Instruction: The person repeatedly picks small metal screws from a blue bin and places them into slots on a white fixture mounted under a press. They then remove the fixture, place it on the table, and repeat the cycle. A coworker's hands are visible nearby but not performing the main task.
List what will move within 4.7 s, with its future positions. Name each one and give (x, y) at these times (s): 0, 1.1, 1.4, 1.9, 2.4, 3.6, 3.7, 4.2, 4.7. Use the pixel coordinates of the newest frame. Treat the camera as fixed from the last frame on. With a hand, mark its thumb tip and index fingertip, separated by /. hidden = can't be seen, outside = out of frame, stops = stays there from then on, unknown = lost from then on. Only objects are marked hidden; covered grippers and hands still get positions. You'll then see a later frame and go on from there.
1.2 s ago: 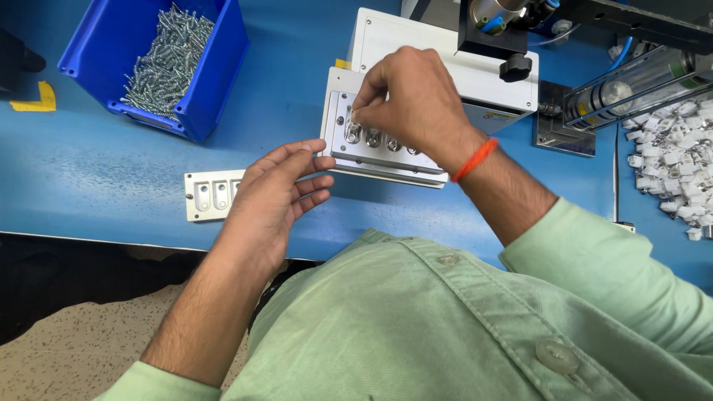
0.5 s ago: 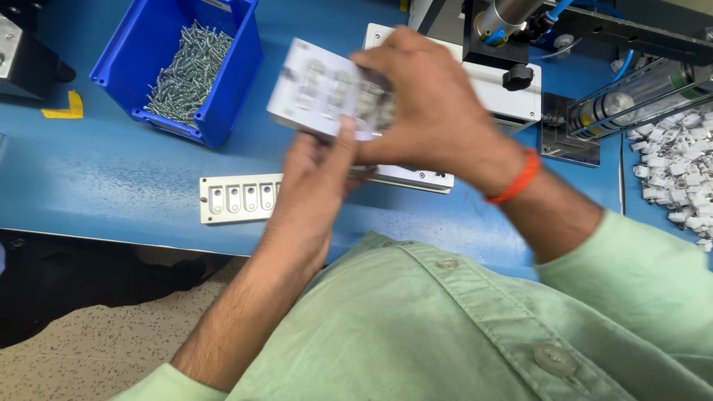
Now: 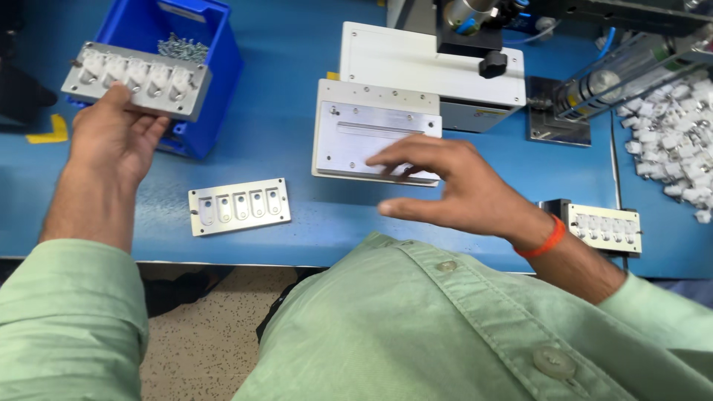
metal five-slot fixture loaded with parts: (136, 81) hidden hidden hidden hidden outside outside hidden hidden
metal five-slot fixture loaded with parts: (604, 228) (482, 160) (394, 134) (401, 139) (399, 136) (406, 127) stops
white plate with five empty slots: (239, 207) (239, 207) (239, 207) (239, 207) (239, 207) (239, 207) (239, 207) (281, 195) (462, 181)
left hand: (122, 84)/(135, 81) (344, 207)/(293, 137) (345, 218)/(301, 133) (338, 233)/(333, 143) (343, 225)/(327, 139) (276, 231)/(207, 191) (237, 225)/(166, 209) (266, 212)/(229, 198) (366, 231)/(362, 217)
right hand: (382, 213)/(368, 165) (486, 198)/(486, 126) (386, 169)/(380, 98) (386, 177)/(384, 103) (381, 167)/(374, 98) unknown

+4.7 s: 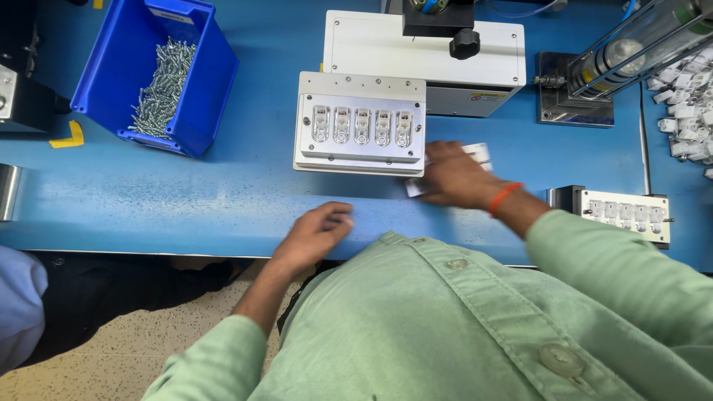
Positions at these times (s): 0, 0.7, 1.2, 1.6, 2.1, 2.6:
white plate with five empty slots: (450, 169) (595, 134) stops
handful of small metal screws: hidden hidden hidden (172, 98) (140, 77) (126, 94)
left hand: (351, 225)/(350, 211) (132, 87)/(126, 70) (193, 107)/(182, 90) (177, 100)/(175, 88) (130, 78)/(132, 69) (128, 85)/(117, 73)
right hand: (430, 202)/(413, 180) (447, 246)/(456, 185) (439, 245)/(451, 182) stops

